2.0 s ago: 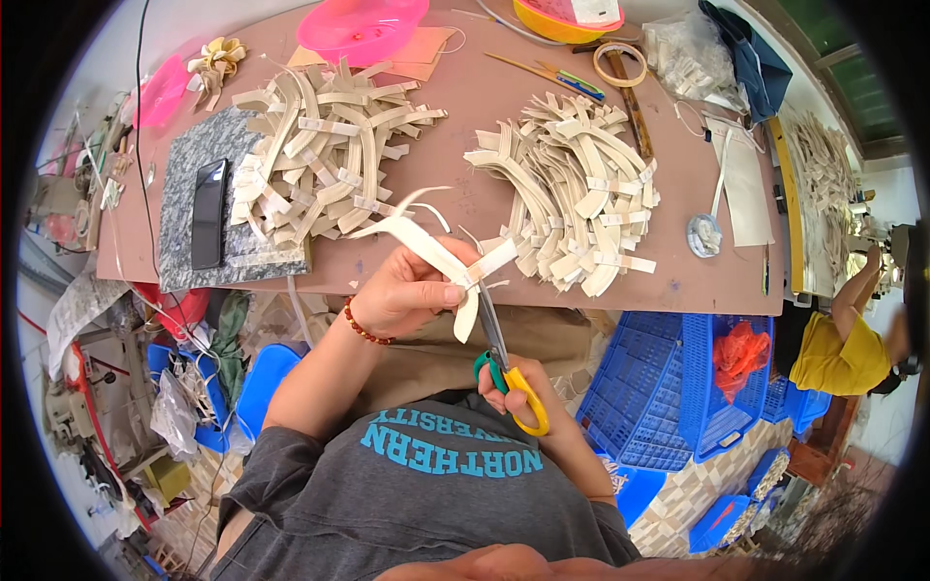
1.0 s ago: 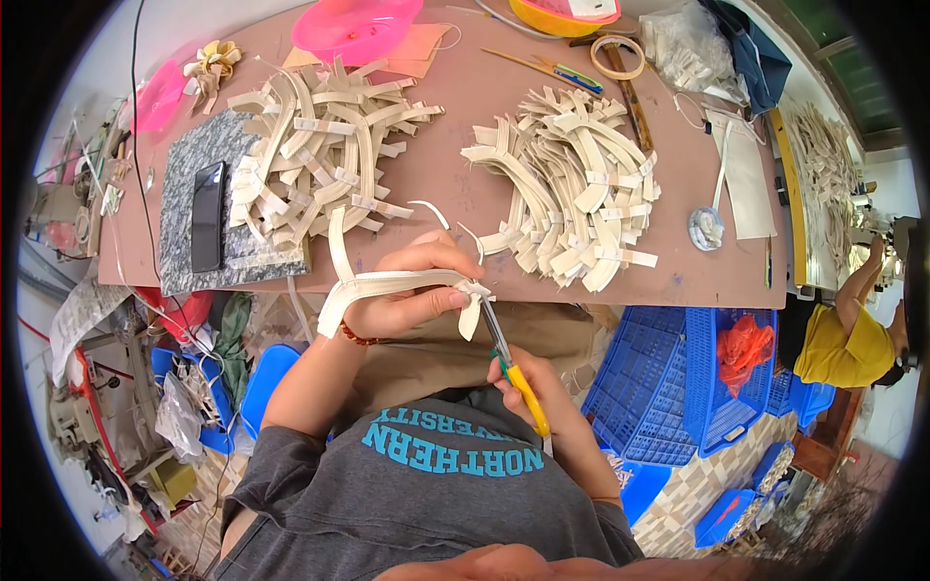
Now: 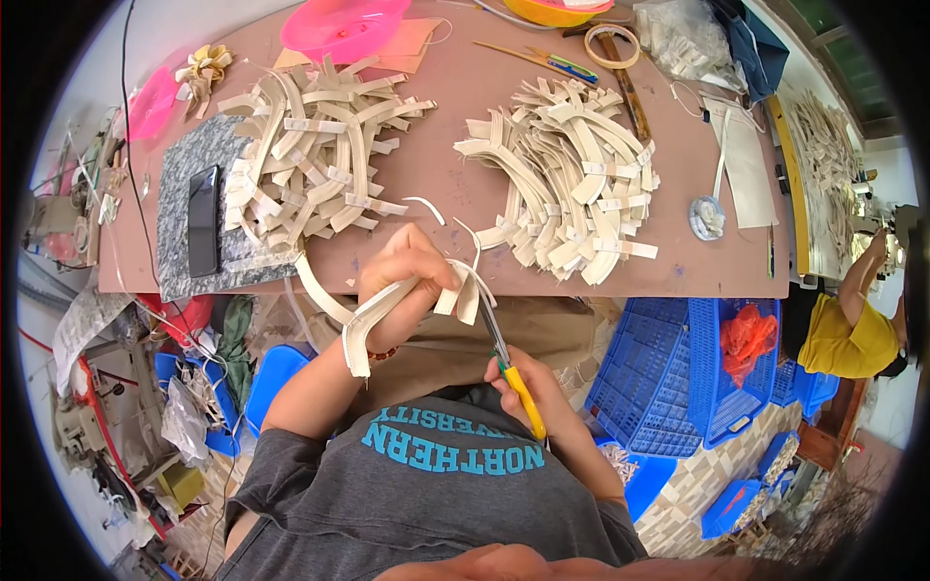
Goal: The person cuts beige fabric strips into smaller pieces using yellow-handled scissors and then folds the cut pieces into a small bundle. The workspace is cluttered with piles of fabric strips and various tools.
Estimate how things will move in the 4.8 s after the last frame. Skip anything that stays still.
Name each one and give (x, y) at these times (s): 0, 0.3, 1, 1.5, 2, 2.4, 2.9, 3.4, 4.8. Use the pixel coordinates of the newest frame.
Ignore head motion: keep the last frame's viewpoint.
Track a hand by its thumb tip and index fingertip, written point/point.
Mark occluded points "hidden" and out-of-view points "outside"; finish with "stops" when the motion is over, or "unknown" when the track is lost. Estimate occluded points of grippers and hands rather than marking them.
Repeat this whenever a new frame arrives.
left hand: (448, 277)/(451, 285) (458, 295)/(461, 304) (456, 313)/(452, 321) (449, 310)/(448, 324) (448, 323)/(446, 333) (450, 316)/(448, 326) (456, 306)/(451, 316) (455, 304)/(436, 319) (449, 320)/(442, 330)
right hand: (488, 396)/(497, 377) (493, 395)/(499, 382) (499, 410)/(523, 374) (491, 406)/(528, 366) (494, 413)/(526, 376) (482, 414)/(508, 378) (478, 411)/(508, 366) (475, 401)/(521, 356) (485, 419)/(515, 377)

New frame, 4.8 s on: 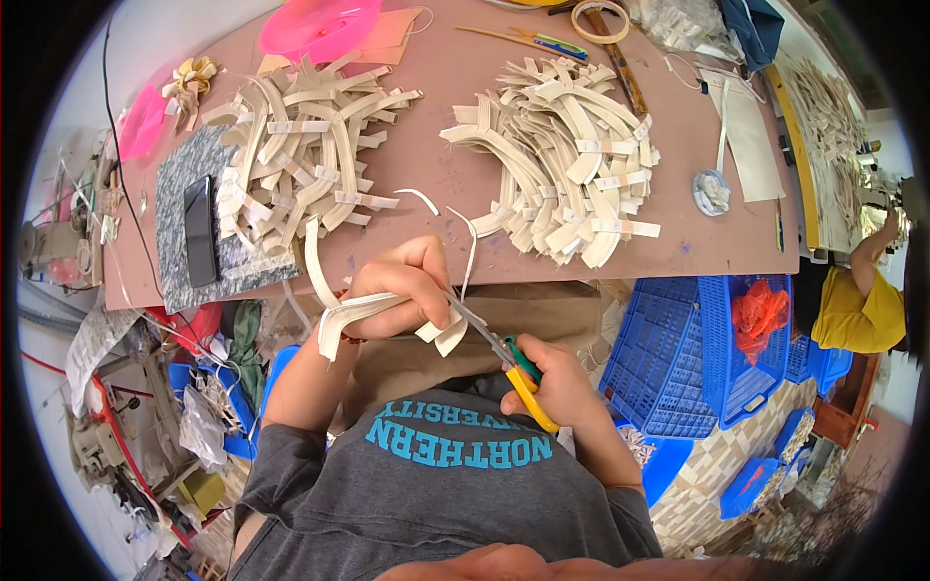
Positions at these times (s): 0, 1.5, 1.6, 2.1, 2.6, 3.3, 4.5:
scissors with yellow and green handles: (511, 363) (510, 349) (508, 348) (506, 344) (508, 346) stops
branched beige fabric strap: (371, 304) (437, 238) (440, 241) (442, 239) (445, 242) (447, 249) (456, 265)
left hand: (444, 313)/(438, 324) (456, 278)/(452, 232) (463, 284)/(457, 235) (465, 280)/(456, 230) (460, 286)/(459, 232) (463, 295)/(461, 236) (451, 269)/(450, 246)
right hand: (490, 412)/(519, 366) (504, 376)/(497, 375) (520, 377)/(493, 371) (536, 378)/(490, 365) (503, 379)/(500, 378) (502, 378)/(496, 378) (500, 375)/(490, 377)

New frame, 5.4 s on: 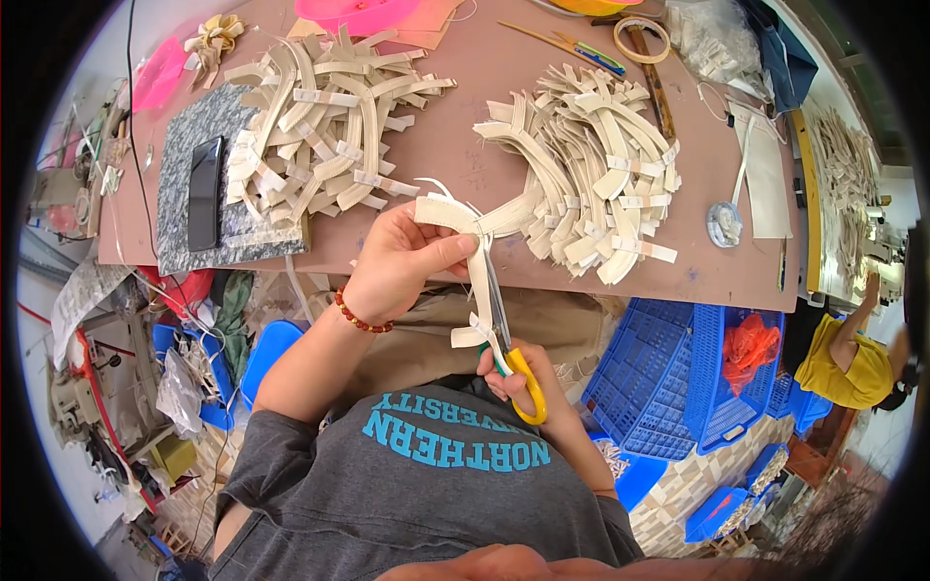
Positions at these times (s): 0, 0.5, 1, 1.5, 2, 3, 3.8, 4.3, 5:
branched beige fabric strap: (480, 272) (485, 277) (487, 282) (484, 286) (471, 313) (460, 327) (470, 315) (476, 308) (472, 314)
left hand: (465, 243)/(469, 229) (472, 257)/(469, 239) (475, 259)/(475, 237) (473, 261)/(479, 241) (460, 280)/(450, 275) (456, 313)/(447, 306) (473, 283)/(478, 245) (480, 284)/(467, 235) (486, 291)/(464, 238)
right hand: (511, 381)/(485, 368) (514, 383)/(488, 372) (538, 386)/(489, 378) (521, 386)/(493, 378) (485, 382)/(493, 376) (480, 394)/(524, 356) (479, 386)/(520, 361) (501, 383)/(495, 380) (521, 391)/(489, 370)

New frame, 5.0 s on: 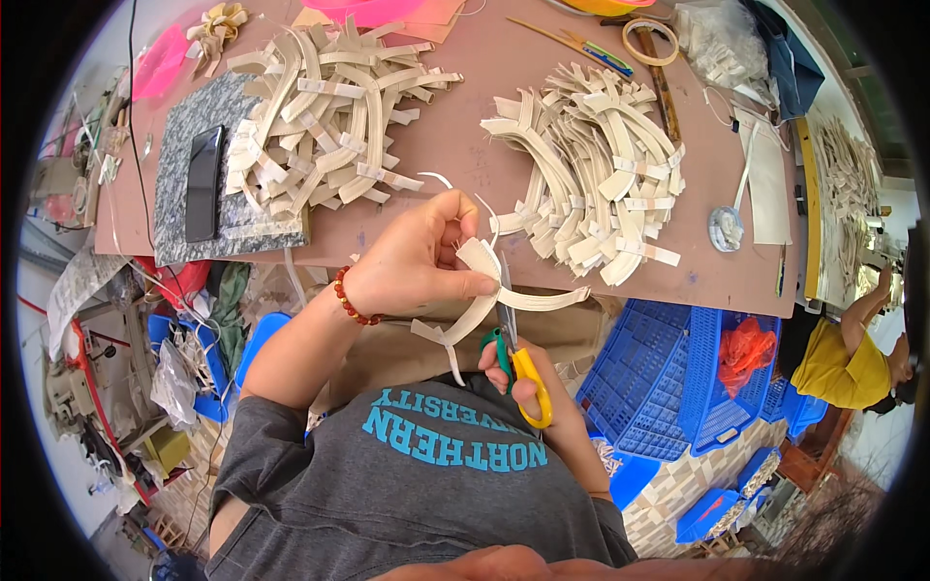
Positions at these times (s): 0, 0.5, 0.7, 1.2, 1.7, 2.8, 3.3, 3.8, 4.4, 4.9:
scissors with yellow and green handles: (513, 350) (514, 355) (511, 357) (511, 359) (510, 357) (523, 305) (528, 303) (557, 309) (520, 314) (529, 312)
branched beige fabric strap: (475, 312) (465, 316) (460, 319) (458, 329) (452, 326) (431, 263) (429, 268) (458, 273) (464, 259) (459, 263)
left hand: (489, 289)/(469, 235) (484, 297)/(467, 238) (480, 300)/(470, 246) (479, 316)/(471, 260) (474, 311)/(477, 257) (424, 204)/(443, 192) (408, 191)/(440, 189) (399, 231)/(427, 226) (419, 248)/(436, 251) (426, 264)/(443, 268)
right hand: (523, 391)/(489, 368) (507, 389)/(498, 384) (500, 389)/(498, 389) (507, 393)/(495, 384) (499, 382)/(493, 382) (474, 336)/(492, 321) (470, 336)/(491, 319) (504, 339)/(523, 317) (498, 336)/(543, 311) (514, 330)/(557, 312)

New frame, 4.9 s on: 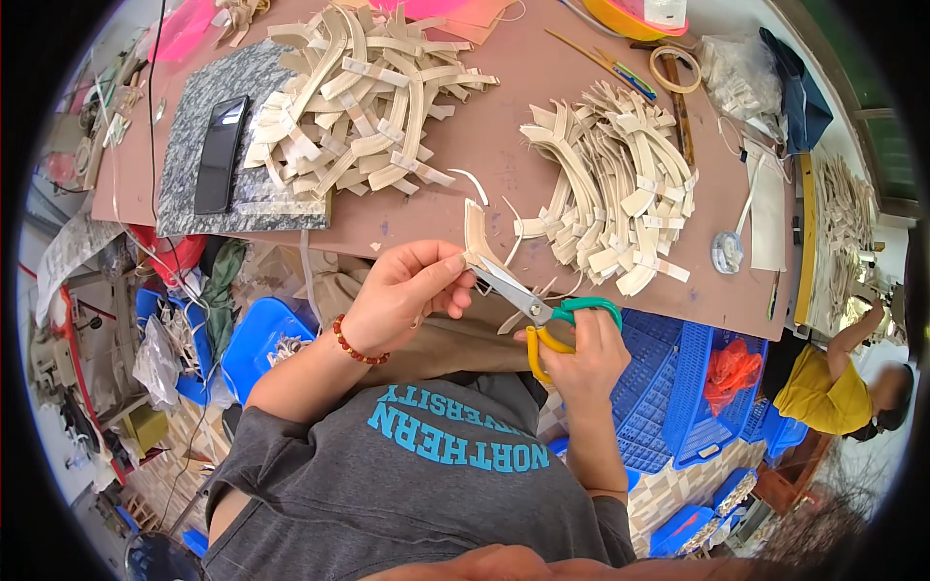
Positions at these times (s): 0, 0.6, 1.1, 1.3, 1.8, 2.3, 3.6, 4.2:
scissors with yellow and green handles: (543, 315) (553, 314) (555, 311) (556, 311) (584, 309) (557, 284) (681, 284) (677, 258)
branched beige fabric strap: (487, 261) (483, 257) (482, 256) (480, 254) (504, 266) (489, 257) (584, 148) hidden
left hand: (454, 259)/(470, 264) (454, 264)/(469, 271) (451, 266)/(466, 274) (449, 264)/(465, 272) (457, 255)/(477, 261) (428, 238)/(481, 252) (585, 222)/(628, 191) (315, 8)/(306, 9)
right hand: (527, 332)/(572, 317) (542, 326)/(585, 307) (541, 322)/(588, 307) (540, 321)/(590, 312) (545, 319)/(577, 308) (499, 314)/(520, 300) (664, 302)/(683, 292) (680, 250)/(695, 248)

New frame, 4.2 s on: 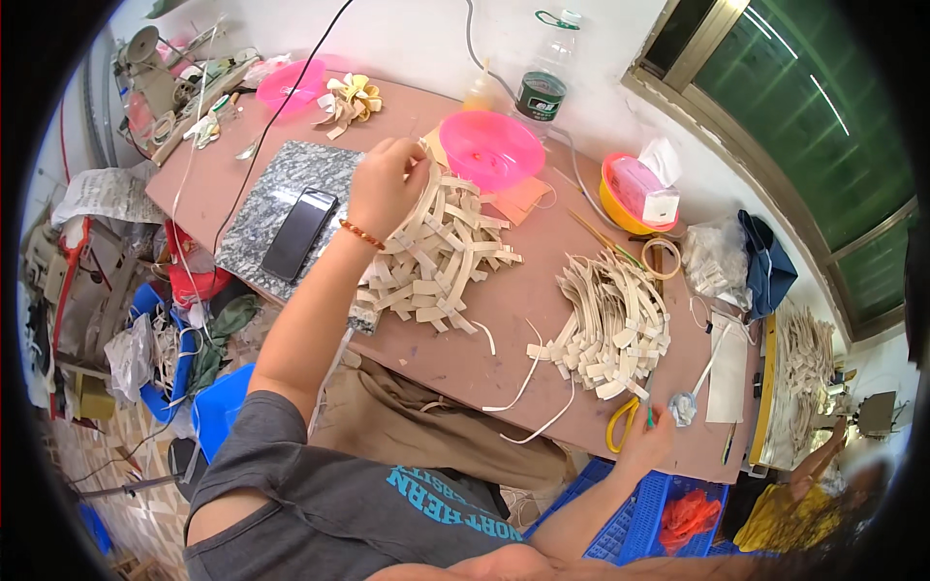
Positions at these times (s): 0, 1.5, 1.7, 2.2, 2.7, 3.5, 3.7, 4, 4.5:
branched beige fabric strap: (429, 171) (512, 380) (504, 373) (496, 373) (496, 377) (496, 371) (481, 371) (472, 339) (408, 326)
left hand: (427, 166)/(421, 163) (492, 359)/(494, 362) (494, 352)/(495, 359) (491, 364)/(490, 370) (475, 354)/(474, 381) (483, 375)/(493, 374) (470, 351)/(470, 368) (443, 335)/(473, 339) (427, 340)/(448, 331)
right hand: (639, 406)/(653, 405) (562, 363)/(550, 364) (536, 359)/(534, 348) (498, 381)/(506, 366) (501, 382)/(515, 367) (492, 384)/(504, 370) (490, 389)/(495, 377) (487, 367)/(494, 358) (488, 252)/(496, 254)

